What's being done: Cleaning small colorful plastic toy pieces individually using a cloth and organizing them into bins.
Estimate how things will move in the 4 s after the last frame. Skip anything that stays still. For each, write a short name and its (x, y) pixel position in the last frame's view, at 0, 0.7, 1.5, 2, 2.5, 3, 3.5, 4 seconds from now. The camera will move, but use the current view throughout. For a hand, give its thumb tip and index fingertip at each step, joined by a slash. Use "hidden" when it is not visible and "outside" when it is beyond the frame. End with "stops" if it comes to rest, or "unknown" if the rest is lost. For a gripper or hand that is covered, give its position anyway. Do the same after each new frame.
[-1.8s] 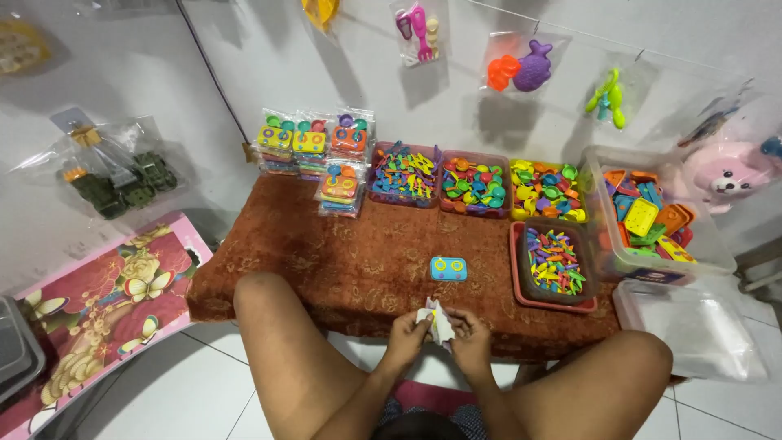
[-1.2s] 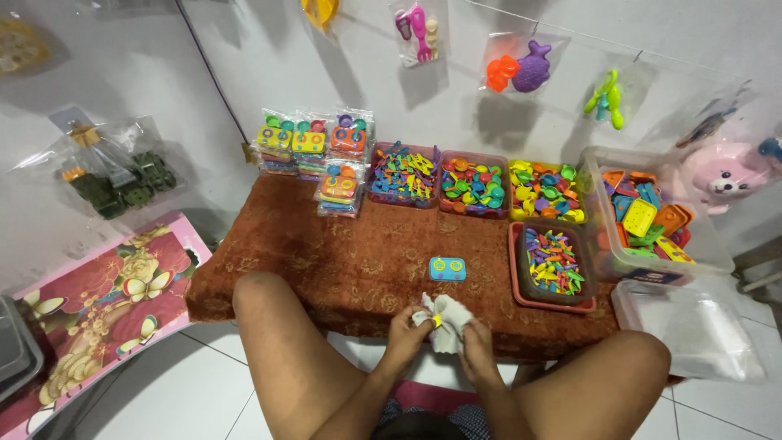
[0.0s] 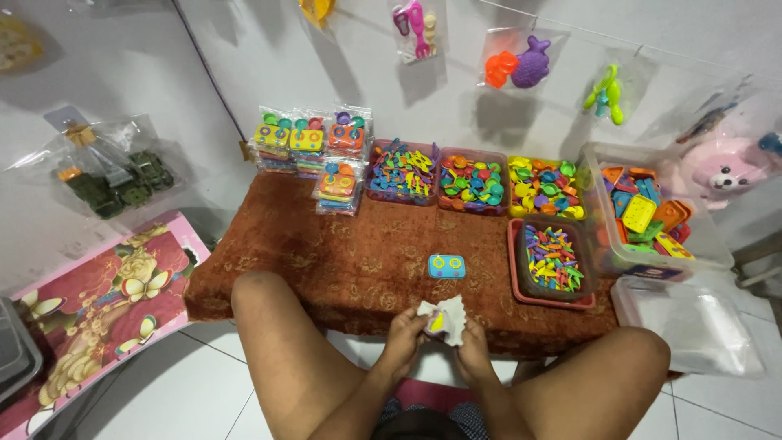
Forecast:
white and lilac cloth: (447, 319) (442, 315) (427, 323) (435, 308) (441, 310) (441, 314) (440, 318) (443, 311)
small yellow toy pot: (437, 323) (435, 305) (419, 321) (435, 310) hidden hidden hidden (448, 324)
left hand: (427, 318)/(433, 308) (430, 314)/(430, 312) (413, 314)/(412, 313) (428, 318)/(430, 311) (431, 318)/(442, 314) (436, 325)/(443, 313) (435, 325)/(439, 317) (436, 321)/(443, 311)
right hand: (456, 331)/(446, 313) (455, 336)/(454, 308) (434, 341)/(431, 319) (441, 324)/(441, 318) (444, 320)/(442, 325) (447, 318)/(446, 330) (450, 319)/(437, 324) (459, 314)/(446, 311)

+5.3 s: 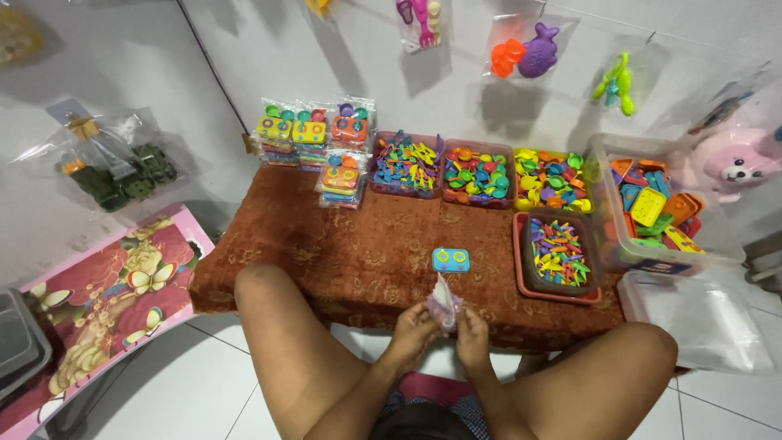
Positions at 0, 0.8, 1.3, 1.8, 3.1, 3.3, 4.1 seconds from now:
white and lilac cloth: (442, 304) (437, 303) (441, 302) (439, 302) (446, 321) (424, 326) (450, 333)
left hand: (443, 320)/(444, 304) (428, 306)/(437, 304) (433, 310)/(441, 302) (423, 304)/(436, 304) (436, 316)/(437, 300) (418, 300)/(424, 314) (439, 319)/(437, 297)
right hand: (459, 310)/(445, 309) (444, 318)/(431, 310) (448, 314)/(439, 306) (445, 315)/(437, 304) (433, 323)/(430, 301) (405, 350)/(417, 306) (450, 323)/(450, 319)

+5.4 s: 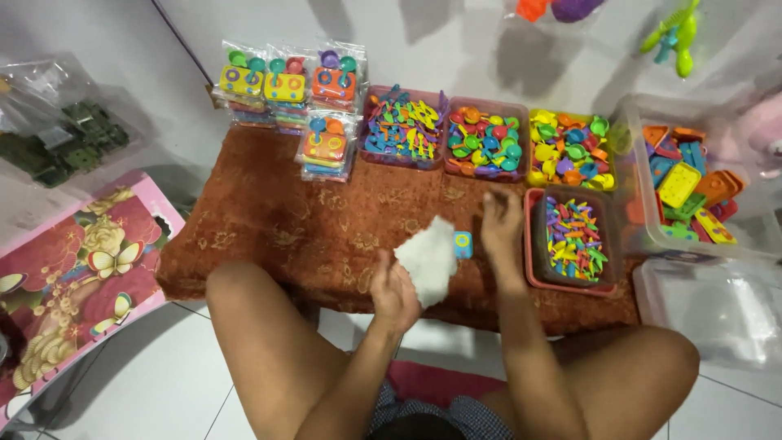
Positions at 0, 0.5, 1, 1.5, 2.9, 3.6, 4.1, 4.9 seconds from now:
white and lilac cloth: (428, 259) (436, 275) (438, 285) (427, 296) (425, 318) stops
small teal toy pan: hidden hidden hidden hidden (451, 308) (429, 304) (434, 302) (432, 308)
left hand: (383, 243)/(418, 237) (409, 266)/(433, 266) (412, 278)/(437, 275) (394, 285)/(427, 274) (421, 318)/(420, 317) (418, 310)/(414, 302) (420, 310)/(415, 300) (388, 296)/(396, 308)
right hand: (487, 197)/(492, 191) (476, 153)/(477, 148) (504, 160)/(505, 150) (491, 172)/(484, 159) (437, 316)/(449, 305) (451, 304)/(451, 300) (459, 306)/(451, 299) (449, 312)/(454, 293)

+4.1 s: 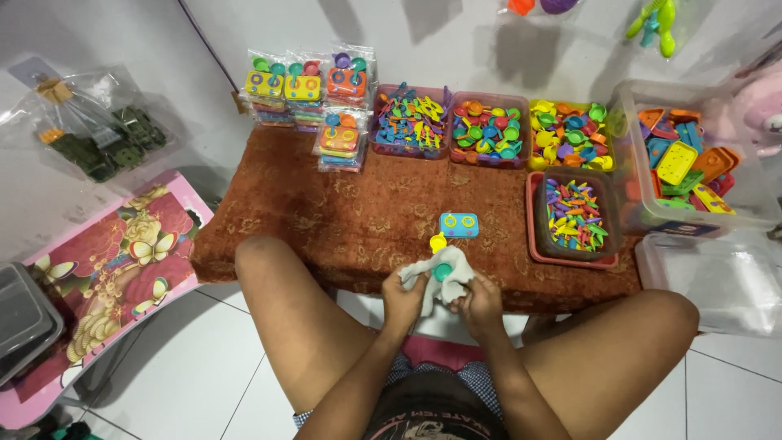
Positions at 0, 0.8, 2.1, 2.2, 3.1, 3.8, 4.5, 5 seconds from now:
left hand: (430, 277)/(425, 269) (400, 265)/(408, 276) (437, 286)/(432, 278) (433, 283)/(431, 276) (434, 286)/(435, 273) (426, 285)/(430, 269) (436, 290)/(434, 270) (435, 292)/(437, 276)
right hand: (466, 276)/(459, 271) (457, 280)/(461, 263) (448, 291)/(448, 272) (444, 291)/(446, 271) (451, 290)/(448, 270) (449, 286)/(451, 269) (455, 292)/(452, 283) (447, 282)/(451, 274)

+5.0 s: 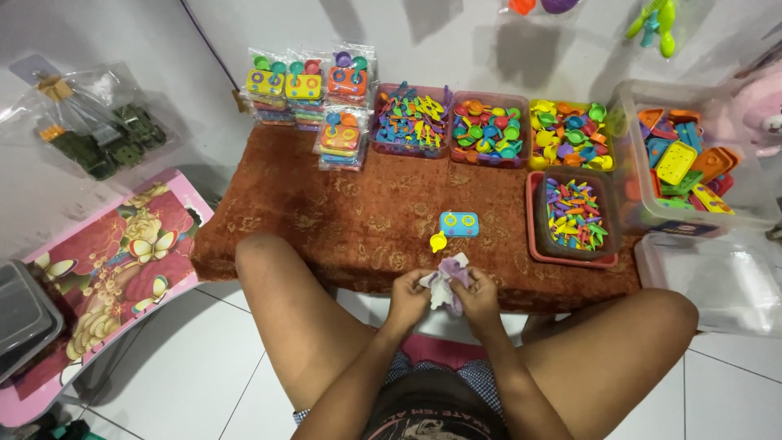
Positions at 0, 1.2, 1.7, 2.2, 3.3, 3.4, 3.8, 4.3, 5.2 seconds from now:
right hand: (448, 280)/(452, 273) (449, 286)/(448, 265) (447, 283)/(443, 273) (454, 286)/(450, 291) (446, 283)/(450, 265) (446, 281)/(449, 268) (447, 286)/(445, 276) (455, 284)/(456, 294) (453, 285)/(447, 282)

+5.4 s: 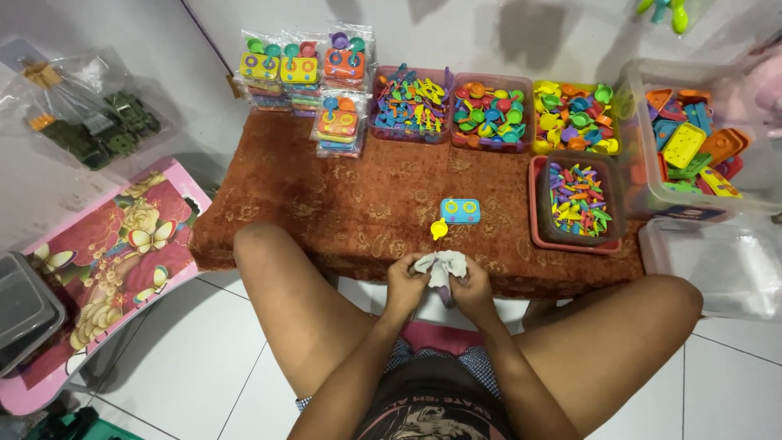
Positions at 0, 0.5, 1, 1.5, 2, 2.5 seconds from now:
white and lilac cloth: (441, 268) (444, 266) (438, 264) (424, 255) (431, 255) (447, 272)
small teal toy pan: hidden hidden (444, 256) (469, 248) (449, 214) (449, 214)
left hand: (432, 275)/(430, 256) (426, 268)/(429, 256) (439, 266)/(435, 259) (404, 243)/(409, 240) (383, 242)/(413, 233) (400, 257)/(429, 259)
right hand: (446, 276)/(444, 261) (458, 266)/(456, 276) (450, 265)/(453, 256) (479, 245)/(480, 242) (469, 182)/(469, 179) (416, 120)/(420, 119)

